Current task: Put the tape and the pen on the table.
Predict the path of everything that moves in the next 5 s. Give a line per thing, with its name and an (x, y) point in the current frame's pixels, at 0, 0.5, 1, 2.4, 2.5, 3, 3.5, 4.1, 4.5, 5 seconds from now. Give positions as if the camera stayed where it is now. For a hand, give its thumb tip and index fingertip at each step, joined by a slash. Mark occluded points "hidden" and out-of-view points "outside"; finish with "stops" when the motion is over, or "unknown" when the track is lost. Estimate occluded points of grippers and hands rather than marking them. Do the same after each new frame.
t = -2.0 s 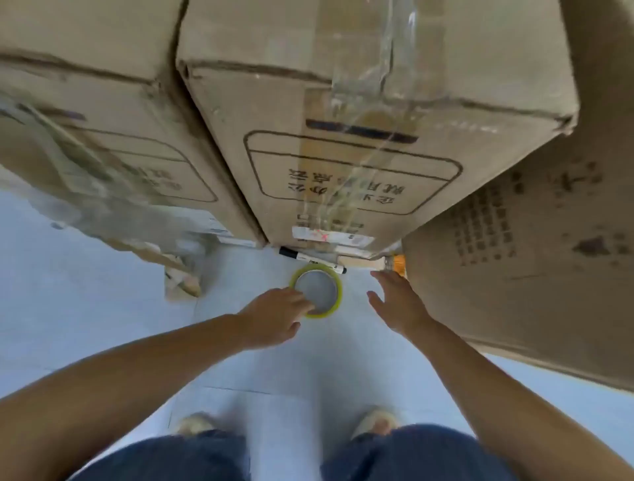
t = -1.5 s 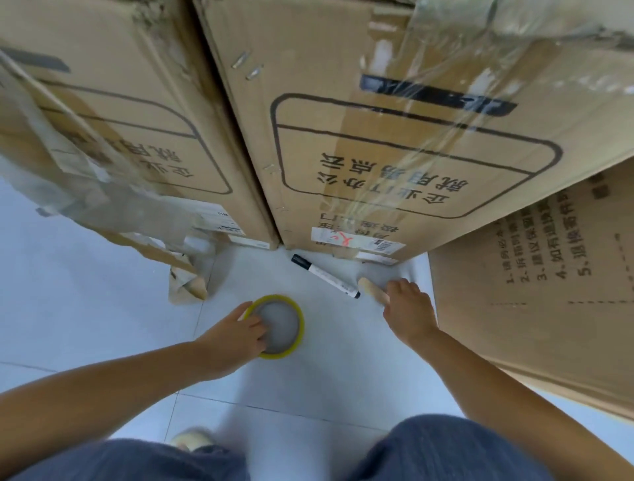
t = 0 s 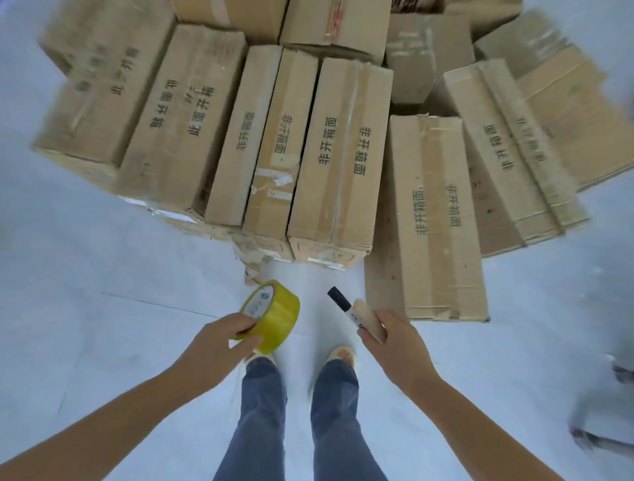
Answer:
yellow tape roll: (270, 316) (279, 378) outside hidden hidden hidden hidden hidden hidden hidden
white marker pen with black cap: (347, 306) (448, 429) outside hidden hidden hidden hidden hidden hidden hidden
wooden brush with orange bristles: (371, 321) (476, 478) outside hidden hidden hidden hidden hidden hidden hidden
left hand: (260, 335)/(261, 329) (263, 411)/(276, 415) outside unknown
right hand: (361, 324)/(364, 322) (447, 458)/(455, 452) outside unknown

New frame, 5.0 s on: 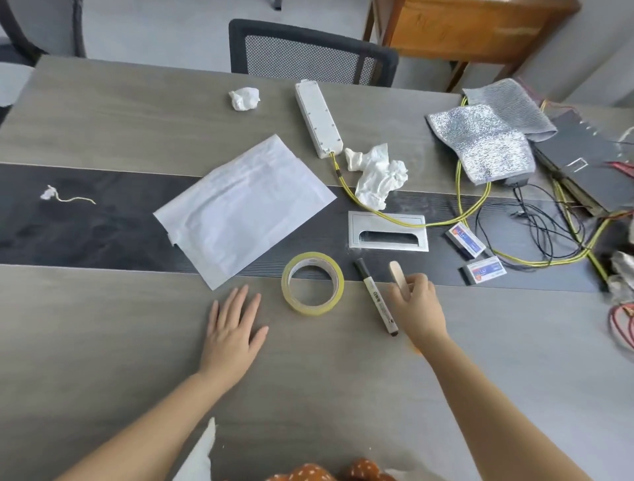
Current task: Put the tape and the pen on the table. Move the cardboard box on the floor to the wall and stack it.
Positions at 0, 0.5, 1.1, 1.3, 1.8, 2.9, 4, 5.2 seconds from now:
wooden brush with orange bristles: (401, 282) (396, 283) (407, 305) stops
left hand: (266, 315)/(256, 302) (262, 324)/(255, 300) (191, 409)/(201, 388) outside/(215, 474) outside unknown
right hand: (392, 283)/(402, 283) (406, 288)/(413, 276) outside/(392, 467) outside outside unknown

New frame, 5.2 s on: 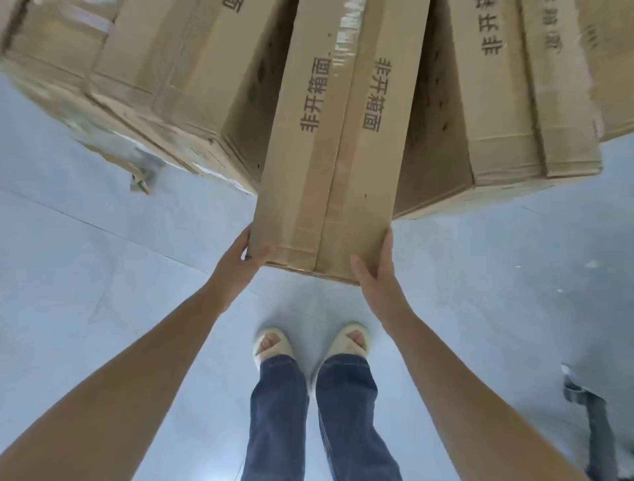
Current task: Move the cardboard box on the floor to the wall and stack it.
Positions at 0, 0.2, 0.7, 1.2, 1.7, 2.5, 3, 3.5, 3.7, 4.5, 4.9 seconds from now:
long taped cardboard box: (342, 129) (342, 142) (350, 150) (346, 244) hidden hidden hidden hidden hidden outside outside
left hand: (273, 242)/(260, 221) (278, 246)/(271, 226) (255, 222)/(252, 207) unknown
right hand: (353, 252)/(386, 227) (357, 254)/(376, 237) (407, 252)/(410, 220) unknown

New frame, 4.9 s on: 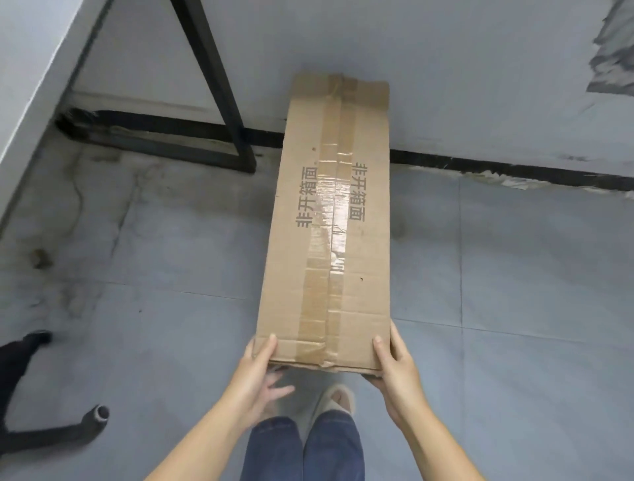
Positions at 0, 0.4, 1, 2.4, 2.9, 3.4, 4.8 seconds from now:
long taped cardboard box: (330, 223) (316, 187) (324, 189) stops
left hand: (275, 333)/(271, 327) (260, 287)/(260, 286) (245, 337)/(244, 301) unknown
right hand: (374, 335)/(374, 311) (351, 287)/(357, 267) (382, 384)/(397, 312) unknown

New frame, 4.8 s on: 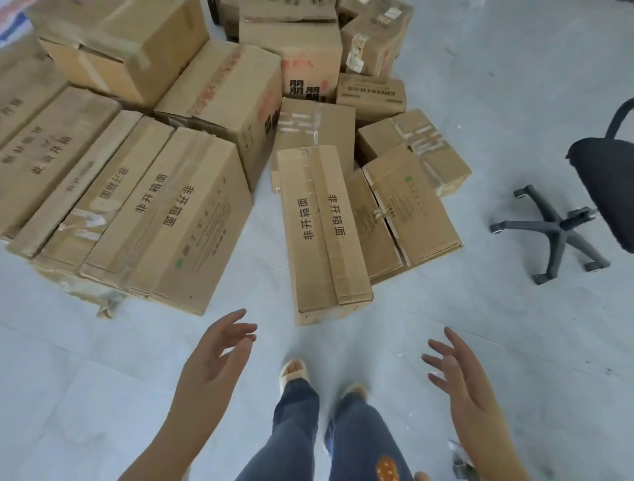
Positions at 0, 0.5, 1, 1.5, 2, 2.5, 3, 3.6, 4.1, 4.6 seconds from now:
long taped cardboard box: (324, 230) (324, 230) (316, 233) (307, 234) (304, 237) (329, 268) outside hidden hidden hidden
left hand: (250, 349)/(253, 316) (307, 281)/(289, 275) (310, 281)/(299, 278) (284, 260)/(282, 247) (274, 305)/(265, 285) (386, 476)/(339, 434) outside unknown
right hand: (447, 356)/(441, 331) (365, 275)/(375, 270) (352, 275)/(355, 265) (353, 248)/(355, 236) (376, 269)/(371, 244) (502, 343)/(477, 293) outside unknown

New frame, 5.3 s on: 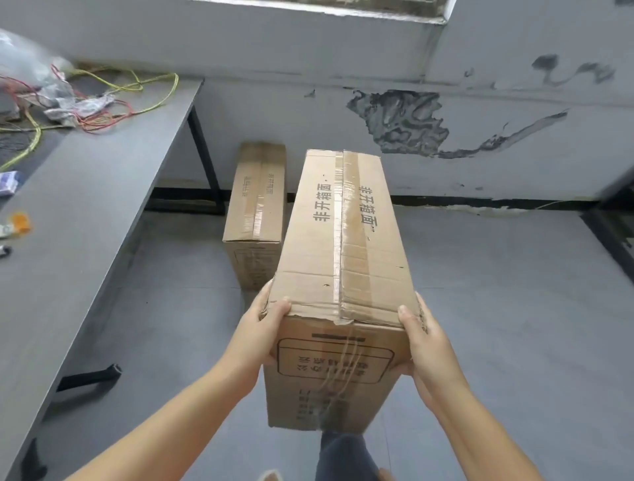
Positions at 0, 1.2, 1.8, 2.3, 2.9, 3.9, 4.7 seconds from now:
long taped cardboard box: (339, 278) (328, 213) (308, 190) (308, 194) (308, 194) (308, 194) hidden
left hand: (282, 299)/(281, 272) (316, 246)/(300, 258) (279, 232)/(282, 244) (276, 228)/(277, 234) (318, 167)/(318, 158) (328, 207)/(347, 207) outside
right hand: (399, 308)/(404, 288) (356, 238)/(357, 241) (333, 228)/(332, 222) (332, 221)/(338, 222) (380, 178)/(374, 165) (420, 345)/(458, 355) unknown

